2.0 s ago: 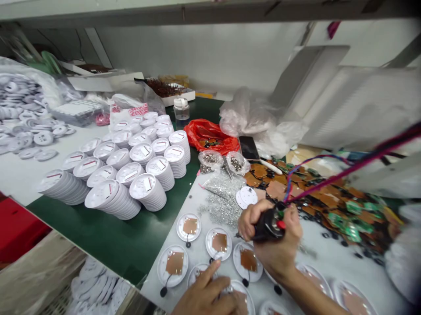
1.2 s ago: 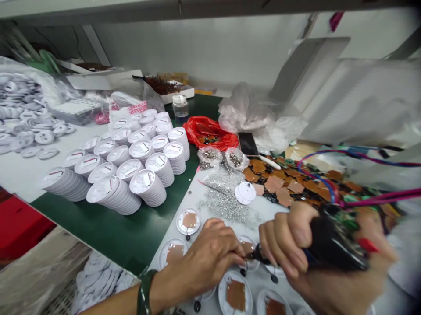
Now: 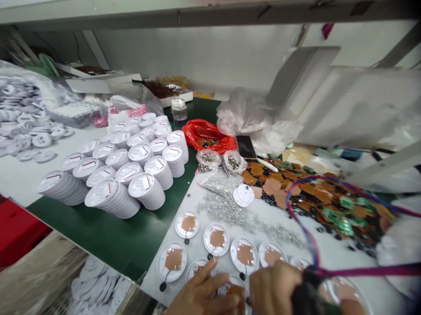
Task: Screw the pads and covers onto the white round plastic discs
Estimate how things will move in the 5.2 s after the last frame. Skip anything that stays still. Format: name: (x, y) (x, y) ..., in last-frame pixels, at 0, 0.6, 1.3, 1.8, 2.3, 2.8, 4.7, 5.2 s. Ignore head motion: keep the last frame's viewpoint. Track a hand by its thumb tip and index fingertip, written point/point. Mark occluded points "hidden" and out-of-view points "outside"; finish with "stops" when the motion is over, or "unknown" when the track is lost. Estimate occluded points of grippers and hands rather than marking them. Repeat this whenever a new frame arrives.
black corded electric screwdriver: (304, 299) (269, 214) (317, 248) (270, 279) (245, 287) (295, 222) hidden (311, 226)
left hand: (236, 308)/(235, 301) (228, 266)/(232, 266) (246, 262)/(243, 262) (234, 313)/(233, 304) (226, 301)/(235, 299) (237, 290)/(235, 297) outside (267, 313)/(265, 314)
right hand: (338, 297)/(284, 311) (295, 195)/(259, 214) (384, 214)/(315, 253) (283, 251)/(253, 286) (267, 287)/outside (324, 203)/(286, 219) unknown

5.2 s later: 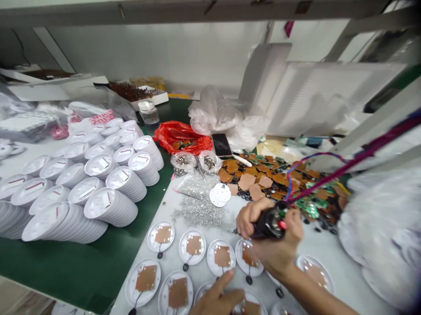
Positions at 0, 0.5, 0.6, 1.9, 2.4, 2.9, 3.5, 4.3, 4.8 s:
black corded electric screwdriver: (267, 224) (294, 233) (297, 233) (363, 307) outside outside outside outside outside
left hand: (245, 314)/(245, 314) (240, 248)/(240, 239) (242, 245)/(239, 243) (253, 289)/(243, 279) (253, 297)/(256, 296) outside (259, 314)/outside outside outside
right hand: (295, 211)/(258, 226) (345, 214)/(284, 235) (345, 214)/(285, 234) outside/(356, 309) outside outside outside outside outside

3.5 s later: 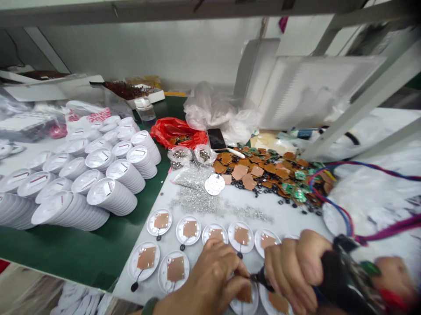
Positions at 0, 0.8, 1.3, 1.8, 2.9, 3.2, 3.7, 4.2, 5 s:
black corded electric screwdriver: (335, 278) (337, 287) (301, 290) (321, 278) (299, 229) (311, 254) (276, 265) (326, 263) (258, 194)
left hand: (248, 282)/(244, 283) (251, 289)/(249, 292) (246, 295)/(242, 303) (245, 299)/(242, 290) (240, 250)/(236, 254) (242, 271)/(242, 268) (240, 289)/(240, 297) (238, 289)/(239, 294) (224, 220)/(231, 221)
right hand: (391, 273)/(319, 286) (328, 275)/(318, 290) (330, 271)/(284, 296) (365, 280)/(304, 300) (350, 194)/(294, 229) (352, 228)/(293, 262) (298, 244)/(260, 274) (372, 267)/(305, 273) (275, 177)/(250, 195)

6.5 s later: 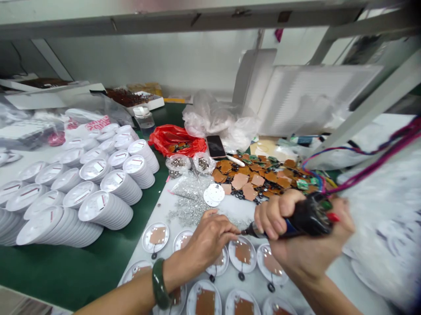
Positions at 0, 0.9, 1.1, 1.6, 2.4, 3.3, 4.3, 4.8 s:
black corded electric screwdriver: (299, 220) (319, 236) (346, 255) outside outside (310, 232) (405, 299) outside
left hand: (238, 236)/(240, 238) (244, 247)/(242, 248) (253, 258)/(256, 266) outside outside (278, 312)/outside (281, 290)/(280, 292) outside
right hand: (346, 194)/(291, 218) (385, 209)/(312, 236) outside/(340, 257) unknown

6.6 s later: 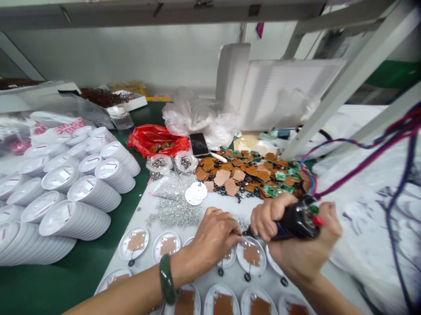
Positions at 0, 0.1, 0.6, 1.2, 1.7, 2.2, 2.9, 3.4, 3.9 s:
black corded electric screwdriver: (293, 221) (299, 224) (350, 266) (333, 311) (317, 307) outside (289, 225) (349, 256) (397, 288)
left hand: (243, 243)/(239, 238) (244, 245)/(240, 242) (255, 273)/(250, 273) outside outside outside unknown
right hand: (332, 197)/(282, 221) (340, 197)/(287, 225) outside/(346, 269) (370, 286)/outside (351, 286)/(296, 310) (338, 294)/outside (324, 206)/(280, 220) outside/(337, 253) outside/(382, 298)

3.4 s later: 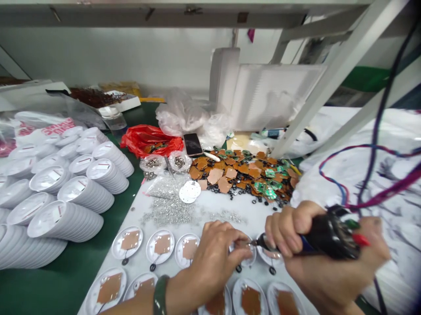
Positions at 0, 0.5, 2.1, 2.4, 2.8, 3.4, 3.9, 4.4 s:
black corded electric screwdriver: (319, 237) (353, 258) hidden (343, 225) (282, 199) (333, 215) (403, 261) outside
left hand: (251, 252)/(249, 245) (258, 265)/(259, 275) (246, 234)/(254, 234) (232, 235)/(242, 229) (230, 222)/(240, 226) (253, 228)/(253, 236) (267, 257)/(269, 268) outside/(298, 311)
right hand: (378, 211)/(310, 235) (418, 225)/(341, 267) unknown

